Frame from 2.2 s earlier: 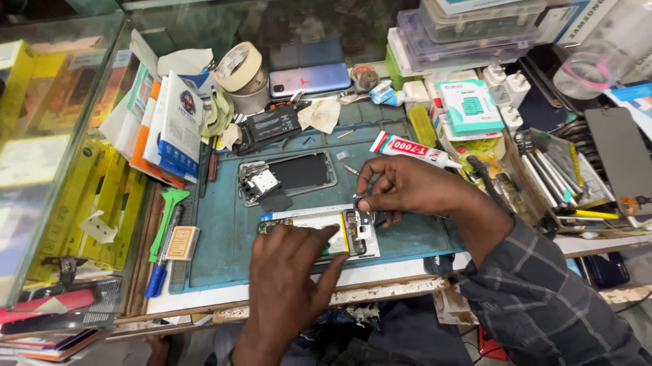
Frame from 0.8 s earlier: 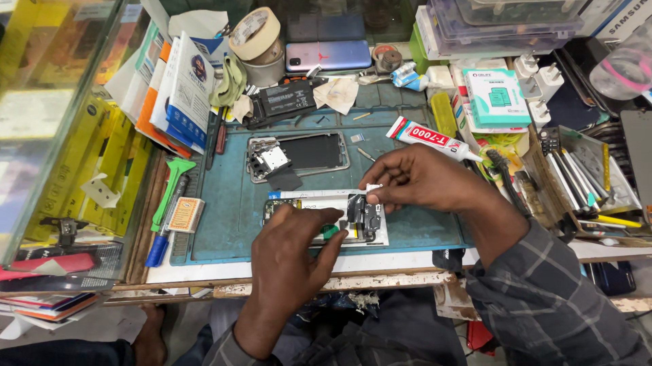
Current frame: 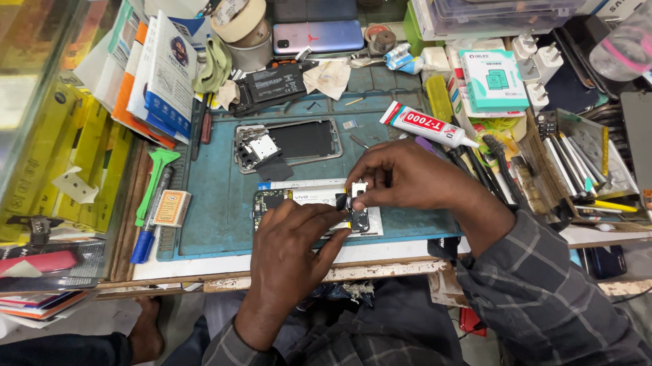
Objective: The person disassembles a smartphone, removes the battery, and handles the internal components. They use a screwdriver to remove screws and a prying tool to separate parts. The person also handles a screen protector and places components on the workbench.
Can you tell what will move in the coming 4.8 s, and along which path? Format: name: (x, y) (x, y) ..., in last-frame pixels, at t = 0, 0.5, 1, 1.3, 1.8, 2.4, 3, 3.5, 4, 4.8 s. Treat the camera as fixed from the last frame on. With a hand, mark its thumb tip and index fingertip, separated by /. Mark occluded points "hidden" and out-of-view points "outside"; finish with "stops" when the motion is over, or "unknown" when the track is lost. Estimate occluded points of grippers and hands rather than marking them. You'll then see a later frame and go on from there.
left hand: (345, 233)/(342, 217) (352, 239)/(350, 217) (351, 238)/(351, 219) (353, 239)/(347, 216) (357, 236)/(348, 217) (356, 237)/(353, 213) (350, 240)/(353, 219) (357, 242)/(357, 218) (367, 246)/(355, 213) (367, 252)/(355, 216)
right hand: (358, 209)/(350, 187) (359, 220)/(351, 185) (359, 219)/(350, 187) (359, 218)/(356, 185) (367, 224)/(365, 194) (371, 222)/(357, 190) (376, 205)/(372, 199) (373, 219)/(362, 193) (369, 219)/(361, 191) (377, 167)/(375, 161)

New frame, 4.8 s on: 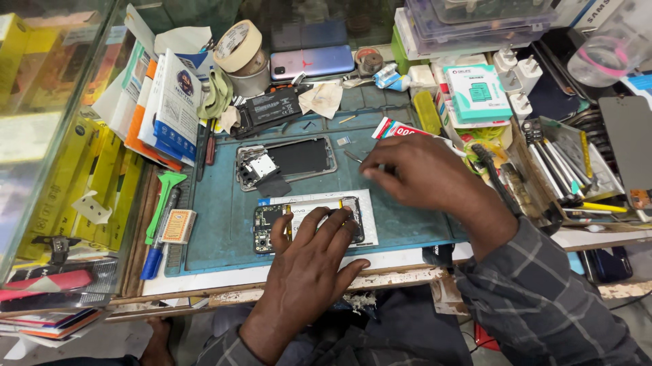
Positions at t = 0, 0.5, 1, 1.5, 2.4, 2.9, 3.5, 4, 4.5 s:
motherboard cover with silver plate and black flap: (263, 170) (263, 170) (263, 170) (263, 170) (258, 173) (268, 148) (361, 163) (344, 169) (281, 210)
left hand: (364, 261)/(350, 226) (362, 256)/(351, 231) (361, 255)/(350, 232) (363, 257)/(350, 230) (372, 267)/(347, 231) (370, 269)/(351, 229) (372, 276)/(348, 226) (370, 274)/(343, 227) (259, 273)/(226, 235)
right hand: (368, 179)/(367, 173) (365, 206)/(357, 202) (364, 209)/(360, 207) (364, 210)/(356, 205) (272, 180)/(255, 160) (272, 147)/(273, 133) (362, 163)/(353, 147) (347, 170)/(333, 144) (283, 205)/(277, 190)

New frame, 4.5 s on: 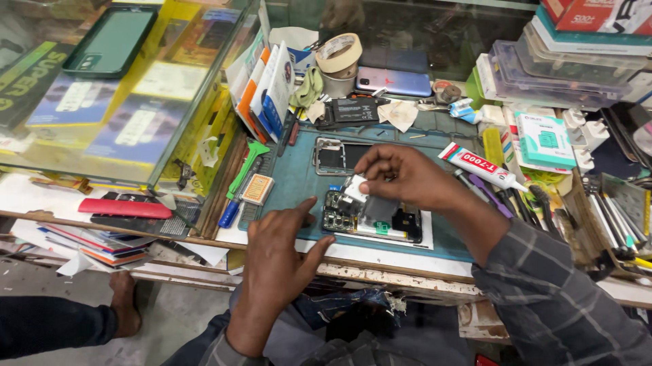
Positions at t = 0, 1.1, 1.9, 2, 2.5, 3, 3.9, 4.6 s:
motherboard cover with silver plate and black flap: (359, 193) (343, 207) stops
left hand: (330, 240)/(313, 198) (331, 237)/(321, 205) (336, 233)/(330, 211) (336, 233)/(330, 211) (331, 225)/(328, 212) (332, 227)/(329, 212) (328, 210)/(328, 203) (329, 218)/(327, 208)
right hand: (362, 189)/(358, 175) (344, 214)/(341, 191) (344, 216)/(346, 192) (344, 217)/(346, 193) (347, 223)/(346, 197) (361, 227)/(348, 202) (353, 228)/(348, 205) (359, 225)/(349, 204)

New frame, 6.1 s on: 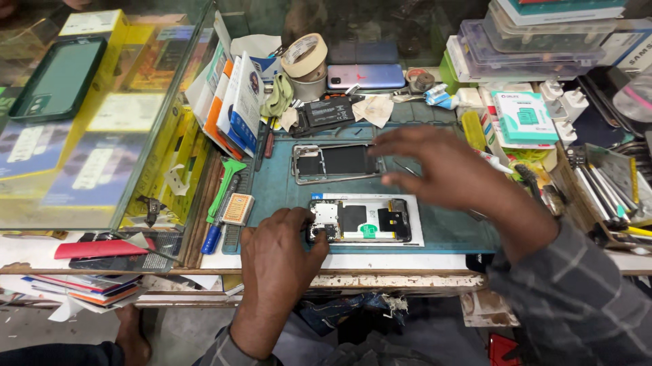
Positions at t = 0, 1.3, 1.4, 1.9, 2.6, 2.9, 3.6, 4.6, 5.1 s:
silver phone midframe: (338, 161) (335, 151) (335, 145) (350, 148) (365, 152) (364, 156) (368, 180) (361, 218) (362, 218)
left hand: (321, 235)/(307, 220) (319, 238)/(303, 223) (318, 237)/(302, 222) (316, 236)/(305, 221) (325, 230)/(318, 206) (327, 232)/(321, 209) (320, 233)/(316, 206) (301, 245)/(304, 209) (301, 243)/(304, 214)
right hand: (382, 186)/(370, 157) (369, 174)/(347, 133) (369, 171)/(346, 134) (400, 165)/(367, 149) (402, 179)/(383, 145) (400, 184)/(381, 149) (406, 210)/(384, 168) (394, 247)/(371, 196) (393, 252)/(369, 194)

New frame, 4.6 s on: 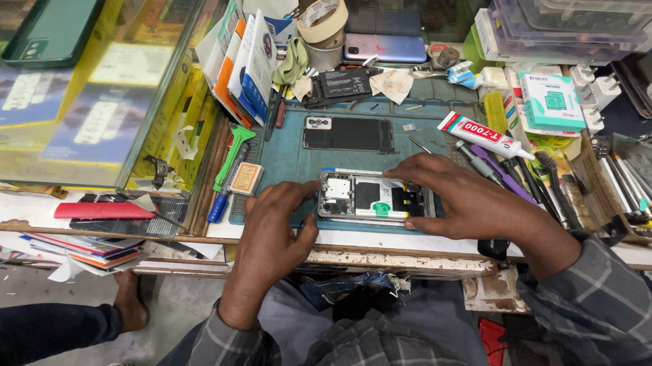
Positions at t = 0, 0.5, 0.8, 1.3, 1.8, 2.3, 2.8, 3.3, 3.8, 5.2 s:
gray precision screwdriver: (478, 164) (478, 164) (478, 164) (478, 164) (478, 164) (478, 164) (478, 164) (478, 164) (475, 161) (434, 121)
left hand: (312, 221)/(317, 184) (312, 218)/(316, 189) (315, 206)/(316, 183) (326, 207)/(325, 172) (336, 233)/(331, 169) (338, 231)/(334, 178) (357, 250)/(339, 199) (362, 247)/(341, 198) (373, 261)/(340, 200) (378, 258)/(342, 201)
right hand: (407, 229)/(387, 175) (406, 233)/(386, 173) (405, 231)/(386, 173) (405, 231)/(385, 176) (405, 235)/(386, 179) (402, 238)/(386, 178) (399, 242)/(385, 178) (506, 158)/(503, 137) (473, 171)/(480, 158) (427, 129)/(437, 91)

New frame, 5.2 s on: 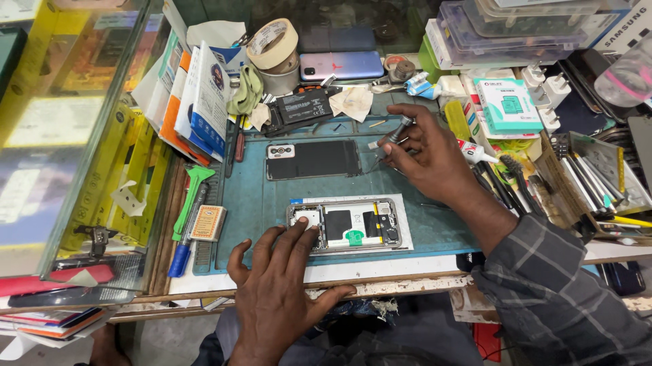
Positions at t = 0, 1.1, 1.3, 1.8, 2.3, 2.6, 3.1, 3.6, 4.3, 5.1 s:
gray precision screwdriver: (392, 138) (378, 157) (379, 161) (380, 160) (382, 160) (381, 160) (385, 159) (407, 145) (420, 142) (428, 149)
left hand: (352, 290)/(309, 234) (327, 224)/(307, 200) (336, 199)/(323, 186) (329, 189)/(326, 186) (336, 193)/(334, 180) (342, 190)/(341, 183) (347, 191)/(345, 186) (361, 233)/(356, 204) (383, 277)/(375, 225) (390, 282)/(377, 227)
right hand: (387, 147)/(392, 108) (381, 167)/(382, 121) (380, 172)/(379, 129) (381, 172)/(380, 128) (383, 172)/(381, 127) (383, 172)/(382, 128) (380, 170)/(384, 122) (397, 155)/(413, 103) (410, 152)/(424, 102) (417, 160)/(428, 110)

